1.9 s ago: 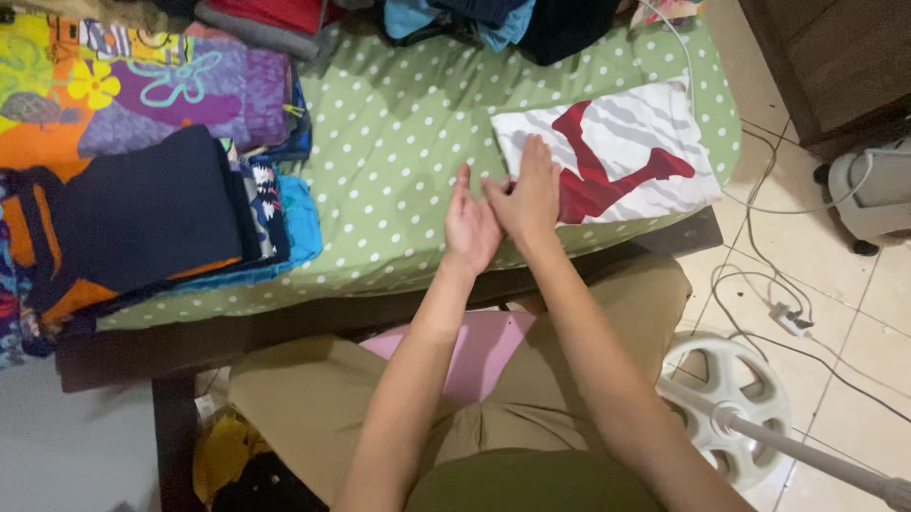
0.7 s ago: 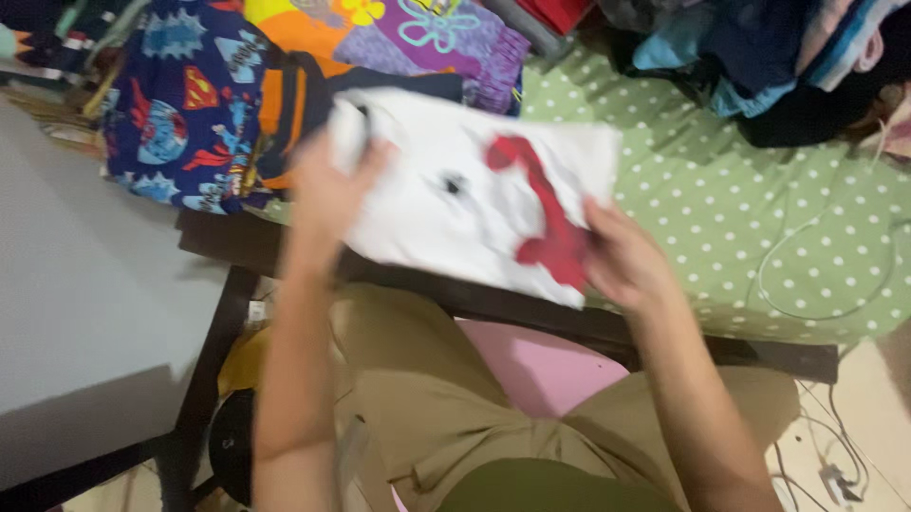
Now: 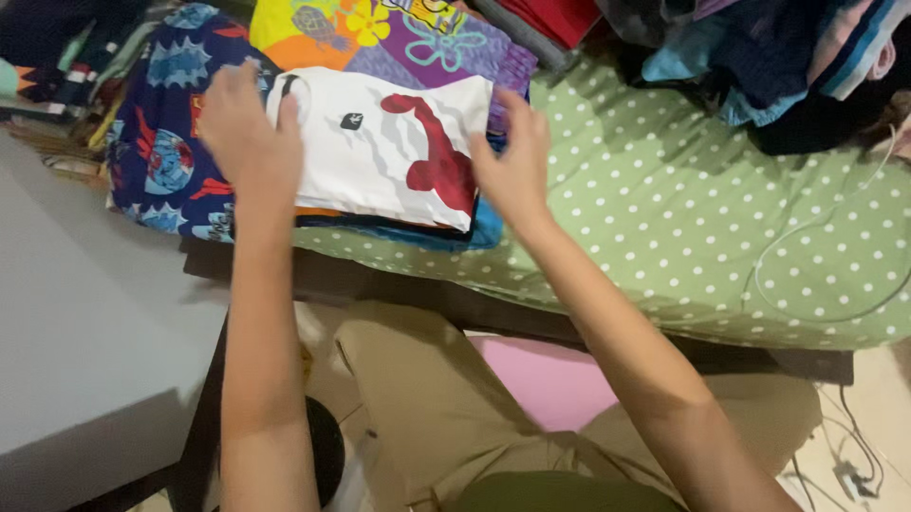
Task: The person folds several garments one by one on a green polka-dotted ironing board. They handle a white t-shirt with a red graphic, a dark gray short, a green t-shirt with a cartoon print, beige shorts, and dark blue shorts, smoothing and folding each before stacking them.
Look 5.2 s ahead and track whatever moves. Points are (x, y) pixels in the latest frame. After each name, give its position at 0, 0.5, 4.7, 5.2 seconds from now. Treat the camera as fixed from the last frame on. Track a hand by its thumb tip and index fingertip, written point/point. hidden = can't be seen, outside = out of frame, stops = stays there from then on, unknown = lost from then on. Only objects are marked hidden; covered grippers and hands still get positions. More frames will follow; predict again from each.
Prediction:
white t-shirt with red graphic: (387, 149) (532, 213) stops
dark gray long-sleeved shirt: hidden hidden outside (798, 109)
left hand: (293, 100)/(252, 68) (374, 129)/(368, 97) outside (680, 41)/outside
right hand: (476, 123)/(497, 83) (386, 142)/(383, 112) outside unknown

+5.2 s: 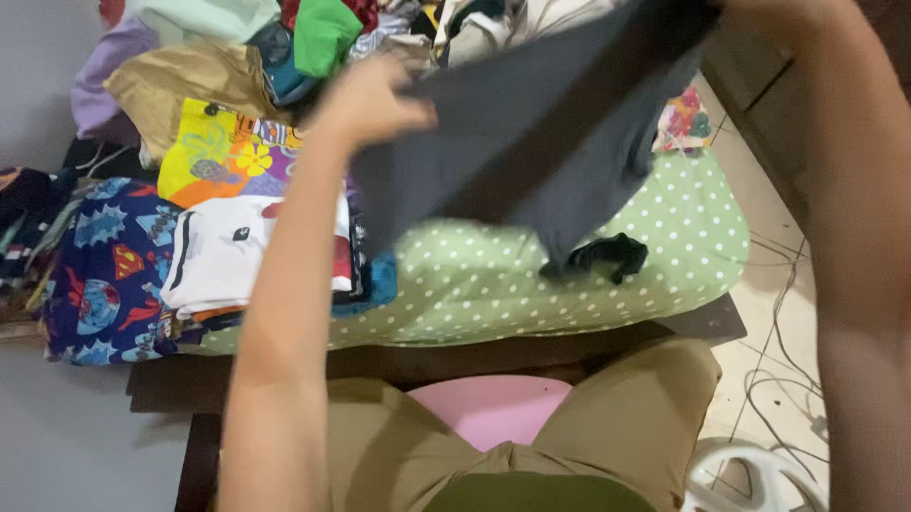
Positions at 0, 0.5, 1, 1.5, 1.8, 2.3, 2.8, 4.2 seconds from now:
dark gray long-sleeved shirt: (527, 135) (554, 118) (521, 256) (517, 220) (514, 249) (505, 253) (503, 257) (504, 243)
left hand: (430, 116)/(418, 65) (398, 139)/(369, 94) (403, 362)/(401, 354) (380, 235)/(373, 230) (379, 268)/(370, 267) (385, 275)/(371, 282) (443, 293)/(427, 262) (418, 324)/(423, 312)

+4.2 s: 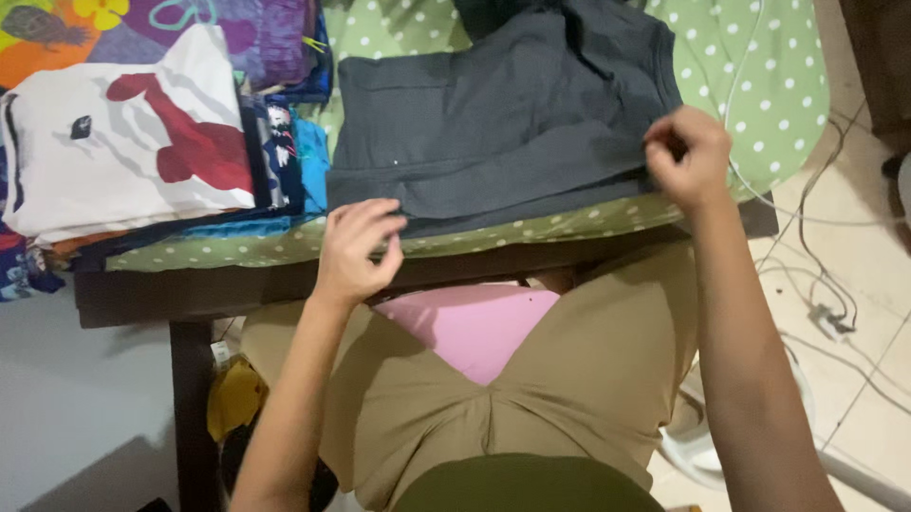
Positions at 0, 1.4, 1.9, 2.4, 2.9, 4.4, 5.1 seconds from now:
dark gray long-sleeved shirt: (505, 128) (516, 127) (519, 123) (513, 129) (514, 129) (522, 115) (529, 104)
left hand: (394, 240)/(398, 226) (412, 216)/(399, 220) (384, 199)/(349, 163) (390, 217)/(397, 206) (382, 221)/(388, 210) (373, 208)/(360, 203) (386, 146)/(395, 157)
right hand: (657, 150)/(655, 142) (639, 174)/(639, 168) (640, 174)/(640, 179) (665, 179)/(669, 174) (644, 181)/(652, 172) (365, 130)/(378, 149) (388, 129)/(397, 143)

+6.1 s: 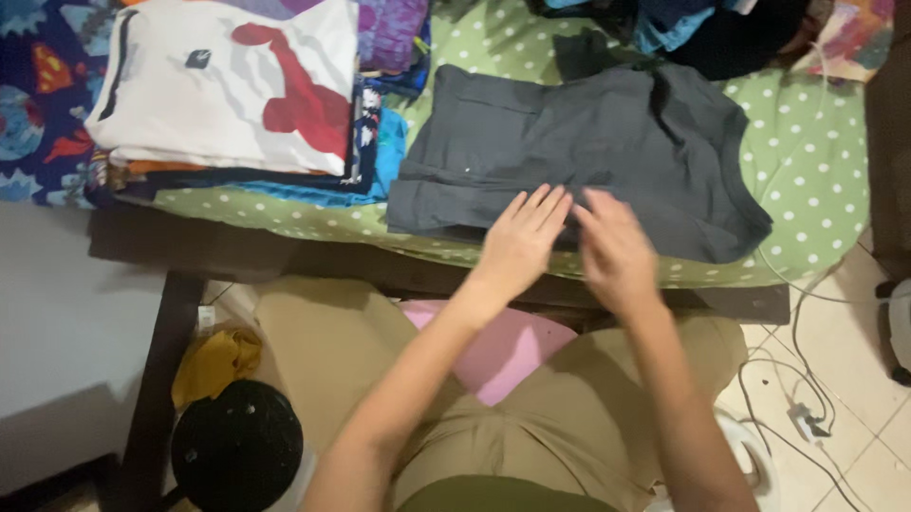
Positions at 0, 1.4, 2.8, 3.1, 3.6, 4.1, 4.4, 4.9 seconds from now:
dark gray long-sleeved shirt: (576, 159) (577, 167) (576, 198) (573, 201) (580, 197) (566, 191) (570, 199) (577, 198)
left hand: (556, 230)/(564, 199) (452, 88)/(449, 72) (604, 206)/(616, 201) (531, 107)/(590, 115) (436, 150)/(419, 146) (412, 157)/(404, 139) (421, 176)/(415, 158) (445, 183)/(442, 170)
right hand: (586, 233)/(580, 206) (708, 94)/(715, 88) (646, 151)/(645, 134) (627, 226)/(616, 205) (650, 198)/(654, 180) (675, 175)/(685, 173) (644, 178)/(657, 175) (668, 184)/(680, 181)

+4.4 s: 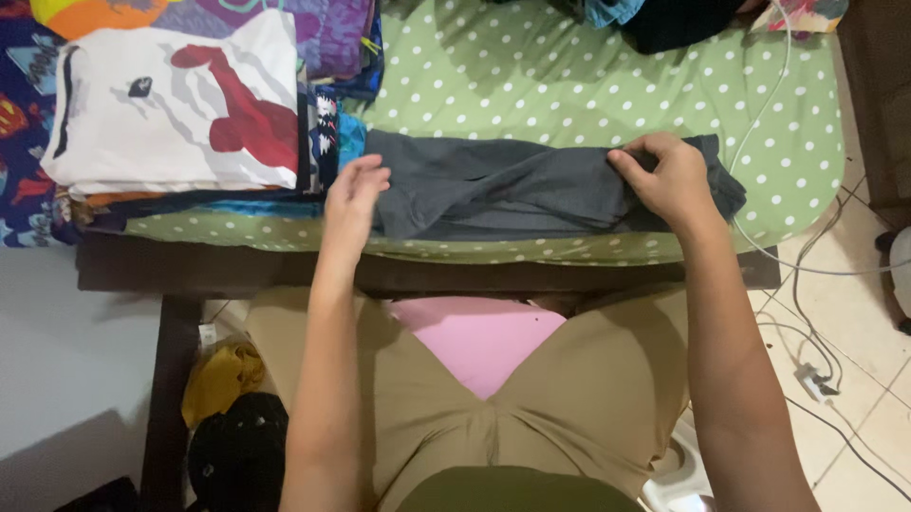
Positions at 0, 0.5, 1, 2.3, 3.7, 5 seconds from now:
dark gray long-sleeved shirt: (541, 188) (546, 187) (543, 185) (545, 187) (644, 178) (404, 200)
left hand: (388, 180)/(382, 161) (409, 185)/(405, 172) (432, 156)/(429, 132) (397, 191)/(357, 212) (581, 199)/(554, 148) (320, 200)/(281, 162)
right hand: (614, 159)/(629, 155) (639, 164)/(651, 159) (588, 149)/(602, 132) (520, 195)/(523, 156) (607, 183)/(627, 143) (478, 184)/(478, 142)

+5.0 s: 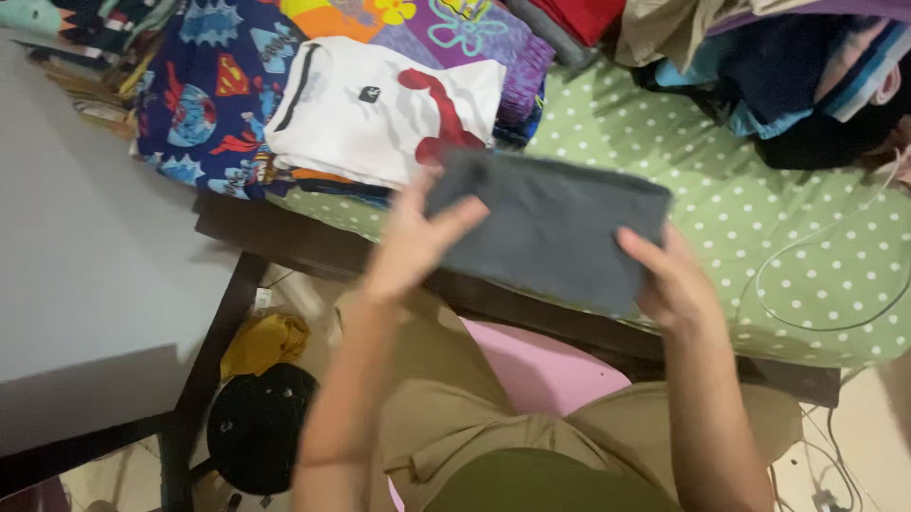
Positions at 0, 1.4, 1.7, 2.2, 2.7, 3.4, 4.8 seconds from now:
dark gray long-sleeved shirt: (548, 230) (387, 123) (373, 112) (373, 120) stops
left hand: (480, 210)/(441, 167) (394, 91)/(391, 59) (383, 89)/(385, 59) (533, 179)/(546, 152) (580, 237)/(584, 208) (578, 233)/(584, 203) (594, 74)/(594, 80)
right hand: (625, 236)/(621, 199) (399, 101)/(400, 66) (398, 110)/(397, 62) (635, 261)/(656, 234) (653, 273)/(673, 243) (651, 272)/(672, 241) (651, 230)/(674, 199)

